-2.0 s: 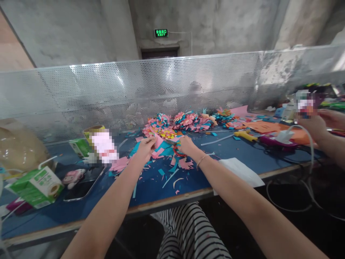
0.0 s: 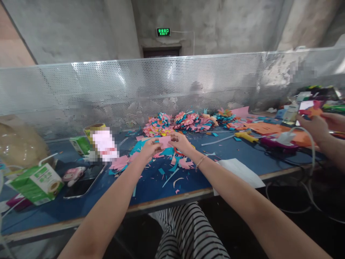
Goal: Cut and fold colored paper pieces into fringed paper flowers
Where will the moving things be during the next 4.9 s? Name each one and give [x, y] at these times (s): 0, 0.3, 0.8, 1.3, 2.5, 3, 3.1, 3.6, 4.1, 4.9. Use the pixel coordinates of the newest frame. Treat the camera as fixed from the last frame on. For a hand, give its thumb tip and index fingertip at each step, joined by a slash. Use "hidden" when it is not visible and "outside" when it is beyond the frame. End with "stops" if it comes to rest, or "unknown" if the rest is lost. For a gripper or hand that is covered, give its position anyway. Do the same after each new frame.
right hand: [169, 143]/[167, 137] [170, 140]/[171, 141] [171, 139]/[169, 139] [168, 142]/[169, 139] [169, 139]/[168, 139] [169, 140]/[167, 139] [168, 140]/[167, 139] [167, 141]/[167, 143] [169, 141]/[169, 144] [168, 140]/[166, 142]

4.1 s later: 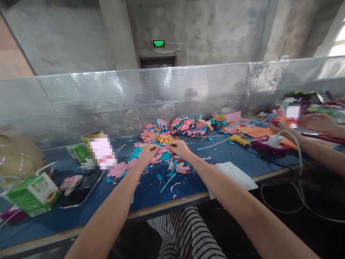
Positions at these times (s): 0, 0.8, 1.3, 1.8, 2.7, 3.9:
small pink paper piece: [163, 150] [160, 147] [158, 145] [156, 145] [158, 147] [155, 145]
left hand: [161, 148]/[161, 150] [158, 146]/[157, 150] [158, 144]/[156, 148] [157, 146]/[154, 147] stops
right hand: [166, 147]/[166, 149] [165, 146]/[163, 148] [164, 149]/[160, 146] [176, 155]/[177, 154] [169, 149]/[173, 148] [171, 152]/[172, 147]

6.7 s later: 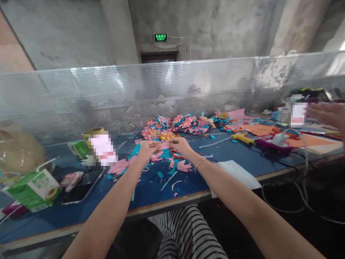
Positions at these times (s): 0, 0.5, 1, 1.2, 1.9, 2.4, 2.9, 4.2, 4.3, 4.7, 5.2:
left hand: [163, 146]/[161, 144] [163, 145]/[161, 144] [163, 146]/[161, 144] [163, 146]/[161, 144] [164, 147]/[162, 145] [166, 148]/[164, 146] [162, 146]/[161, 148] [163, 145]/[163, 147] [163, 145]/[163, 147] [163, 146]/[162, 147] [168, 151]/[166, 144]

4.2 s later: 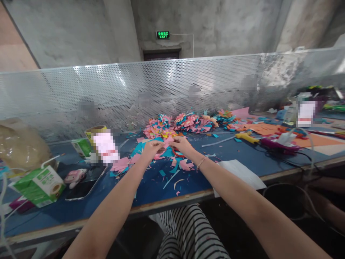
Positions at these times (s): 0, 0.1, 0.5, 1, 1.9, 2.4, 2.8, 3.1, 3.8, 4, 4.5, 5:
left hand: [166, 143]/[165, 145] [166, 143]/[165, 145] [165, 145]/[164, 145] [170, 149]/[169, 143] [164, 148]/[168, 144] [169, 144]/[166, 143] stops

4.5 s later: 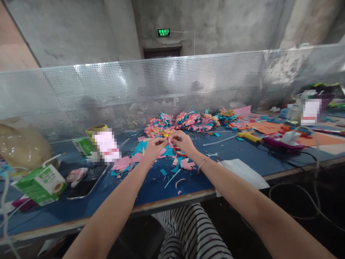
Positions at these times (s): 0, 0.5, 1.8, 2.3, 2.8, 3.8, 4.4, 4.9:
right hand: [171, 140]/[170, 140] [169, 140]/[171, 138] [170, 140]/[171, 138] [168, 141]/[169, 138] [168, 141]/[170, 141] [171, 138]/[172, 137] [169, 140]/[172, 137] [169, 139]/[172, 133]

